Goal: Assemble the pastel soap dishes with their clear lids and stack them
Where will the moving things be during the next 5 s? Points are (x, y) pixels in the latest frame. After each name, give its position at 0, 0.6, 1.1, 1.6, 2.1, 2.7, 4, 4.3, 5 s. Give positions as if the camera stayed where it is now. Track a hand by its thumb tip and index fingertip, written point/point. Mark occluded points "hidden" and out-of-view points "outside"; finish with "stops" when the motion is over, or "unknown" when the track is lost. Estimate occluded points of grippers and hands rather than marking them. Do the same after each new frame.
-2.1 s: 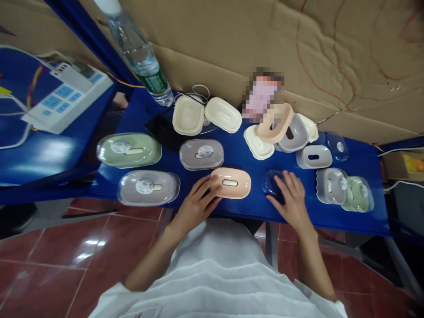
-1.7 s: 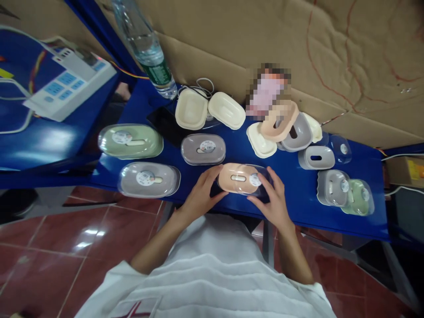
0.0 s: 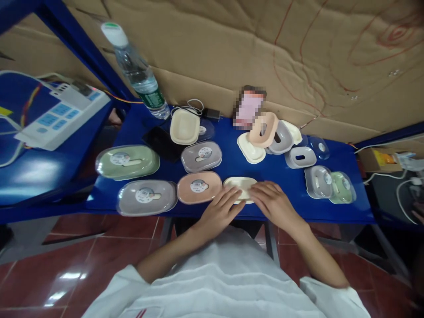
cream soap dish base: (240, 188) (241, 192) (231, 191) hidden hidden hidden hidden hidden hidden
peach slotted soap dish: (263, 129) (264, 129) (249, 181) (248, 187) (245, 186) (241, 183) (244, 187) (247, 190) (241, 194)
clear lid with sticker: (319, 148) (319, 148) (319, 148) (319, 148) (319, 148) (319, 148) (329, 145) (256, 193) (244, 194)
gray slotted soap dish: (281, 138) (281, 138) (281, 138) (281, 138) (281, 138) (274, 147) (268, 168) stops
left hand: (233, 210)/(246, 204) (228, 206)/(237, 205) (225, 218)/(232, 207) (235, 203)/(241, 186) (236, 203)/(241, 185) (232, 200)/(234, 180) (237, 203)/(238, 190) (236, 205)/(234, 181) (236, 207)/(235, 182)
right hand: (253, 197)/(246, 191) (261, 151)/(256, 141) (264, 206)/(255, 197) (256, 203)/(247, 195) (250, 205)/(245, 194) (274, 165)/(272, 155) (317, 148)/(330, 143) (256, 214)/(256, 193) (249, 210)/(245, 192)

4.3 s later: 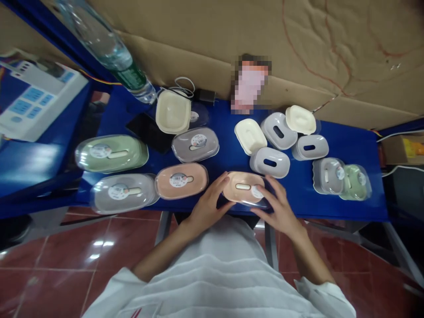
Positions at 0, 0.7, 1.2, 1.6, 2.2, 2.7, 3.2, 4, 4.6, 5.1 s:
peach slotted soap dish: (243, 187) (240, 190) (241, 193) (241, 192) (240, 192) (242, 191) (244, 191) (246, 191) (246, 193) (358, 150)
clear lid with sticker: (253, 191) (239, 192) (239, 194) (240, 194) (240, 194) (242, 192) (245, 190) (247, 192) (247, 194) (364, 150)
left hand: (232, 202)/(229, 177) (231, 204)/(230, 178) (233, 208)/(231, 179) (232, 207)/(232, 181) (231, 206)/(230, 180) (233, 206)/(232, 180) (234, 203)/(232, 178) (237, 209)/(239, 181) (236, 208)/(238, 182) (235, 205)/(238, 182)
right hand: (253, 211)/(254, 191) (246, 207)/(241, 190) (247, 208)/(240, 194) (245, 207)/(240, 192) (245, 210)/(236, 194) (244, 208)/(236, 194) (244, 207)/(239, 194) (248, 209)/(250, 183) (247, 208)/(245, 188) (330, 172)/(368, 149)

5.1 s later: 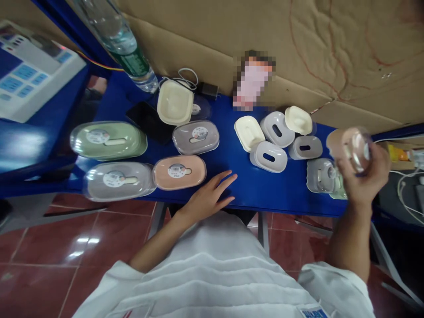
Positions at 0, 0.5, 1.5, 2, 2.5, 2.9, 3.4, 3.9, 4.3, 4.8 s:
peach slotted soap dish: (350, 150) (344, 148) (335, 145) stops
clear lid with sticker: (356, 150) (349, 148) (338, 144) stops
gray slotted soap dish: (269, 157) (269, 157) (240, 178) (242, 164) (242, 167) (238, 171) (234, 170) (237, 170) stops
clear lid with sticker: (201, 108) (201, 108) (201, 108) (201, 108) (201, 108) (201, 108) (201, 108) (201, 108) (202, 110) (231, 129)
left hand: (232, 198)/(237, 175) (230, 194)/(236, 183) (232, 196)/(238, 189) (243, 188)/(247, 182) (233, 181)/(241, 172) (225, 185)/(238, 177) (224, 185)/(231, 178) stops

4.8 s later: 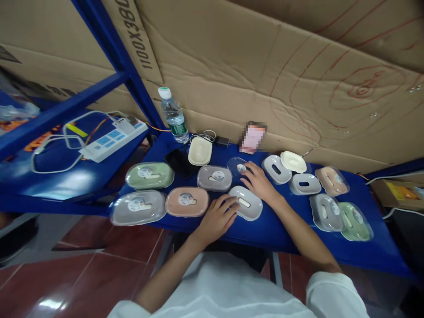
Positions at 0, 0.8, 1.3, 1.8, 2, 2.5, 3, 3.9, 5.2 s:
gray slotted soap dish: (245, 203) (247, 214) (246, 215) (246, 212) (254, 200) (247, 170) (243, 170) stops
clear lid with sticker: (238, 167) (250, 211) (247, 213) (248, 210) (256, 199) (247, 168) (244, 169) stops
cream soap dish base: (200, 151) (200, 151) (200, 151) (200, 151) (200, 151) (200, 151) (195, 146) (243, 210) hidden
gray slotted soap dish: (276, 170) (276, 170) (276, 170) (276, 170) (276, 170) (276, 170) (276, 170) (276, 170) (243, 206)
left hand: (235, 215)/(241, 208) (241, 230)/(240, 197) (240, 230)/(240, 198) (240, 226)/(240, 197) (236, 220)/(240, 199) (236, 223)/(242, 214) (236, 226)/(242, 219) (237, 227)/(241, 212) (235, 219)/(237, 198)
right hand: (241, 180)/(239, 175) (257, 229)/(254, 215) (252, 233)/(245, 219) (251, 231)/(245, 216) (257, 217)/(254, 202) (215, 174)/(212, 164) (191, 160)/(196, 161) (272, 200)/(271, 188) (254, 224)/(246, 212)

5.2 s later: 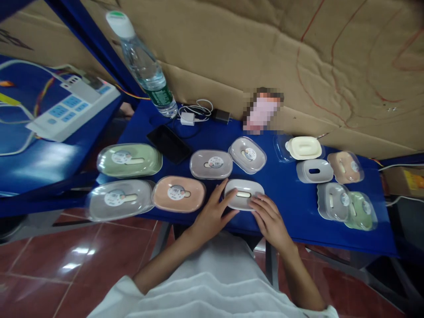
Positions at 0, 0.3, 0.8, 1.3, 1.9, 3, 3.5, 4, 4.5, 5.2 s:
peach oval soap dish: (179, 194) (179, 194) (179, 194) (179, 194) (179, 194) (201, 197) (252, 211) (252, 199) (215, 126) (217, 127)
clear lid with sticker: (178, 193) (178, 193) (178, 193) (178, 193) (178, 193) (201, 195) (254, 211) (255, 198) (216, 122) (218, 122)
gray slotted soap dish: (244, 194) (245, 195) (244, 196) (247, 199) (246, 203) (276, 177) stops
clear lid with sticker: (283, 148) (283, 148) (283, 169) (255, 206) (248, 206) (278, 176) stops
large gray lidded soap dish: (120, 200) (120, 200) (120, 200) (120, 200) (120, 200) (152, 205) (181, 164) (192, 133) stops
large green lidded soap dish: (129, 161) (129, 161) (129, 161) (129, 161) (129, 161) (129, 161) (129, 161) (129, 161) (134, 166) (208, 157)
left hand: (234, 210)/(238, 189) (234, 209)/(239, 191) (235, 210)/(240, 192) (235, 214)/(236, 190) (238, 219)/(239, 193) (156, 221)/(150, 202) (179, 186)/(170, 163) (187, 156)/(187, 131) (143, 178)/(123, 154) (213, 176)/(205, 146)
right hand: (255, 215)/(247, 204) (274, 188)/(276, 171) (274, 179)/(285, 169) (264, 218)/(266, 204) (248, 223)/(245, 207) (198, 222)/(192, 200) (248, 225)/(250, 210) (251, 214)/(261, 197) (211, 139)/(216, 119) (286, 205)/(302, 189)

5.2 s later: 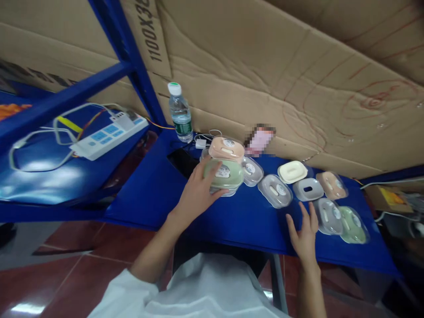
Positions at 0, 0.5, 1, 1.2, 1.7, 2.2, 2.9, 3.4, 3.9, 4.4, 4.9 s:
gray slotted soap dish: (275, 191) (276, 192) (279, 186) (274, 179) stops
clear lid with sticker: (277, 190) (278, 191) (280, 184) (275, 177) stops
cream soap dish base: (292, 171) (292, 171) (292, 171) (292, 171) (310, 175) (299, 199) (316, 217) (266, 218) hidden hidden hidden
gray slotted soap dish: (309, 189) (309, 189) (309, 189) (309, 189) (309, 189) (297, 200) (282, 215) (238, 211) (253, 209) (249, 211) (249, 210)
left hand: (227, 189)/(223, 164) (223, 205)/(225, 190) (243, 219)/(251, 211) (241, 223)/(248, 217) (242, 226)/(249, 222) (247, 232)/(252, 228) (280, 243)/(287, 228) (224, 234)/(231, 225) (237, 225)/(246, 217) (239, 229)/(242, 221) (239, 227)/(242, 217)
right hand: (288, 217)/(300, 202) (280, 214)/(287, 200) (277, 196)/(286, 188) (288, 187)/(290, 178) (302, 186)/(302, 183) (294, 213)/(293, 207) (318, 229)/(321, 227) (258, 232)/(255, 221) (267, 229)/(274, 211) (261, 228)/(258, 217) (261, 226)/(258, 214)

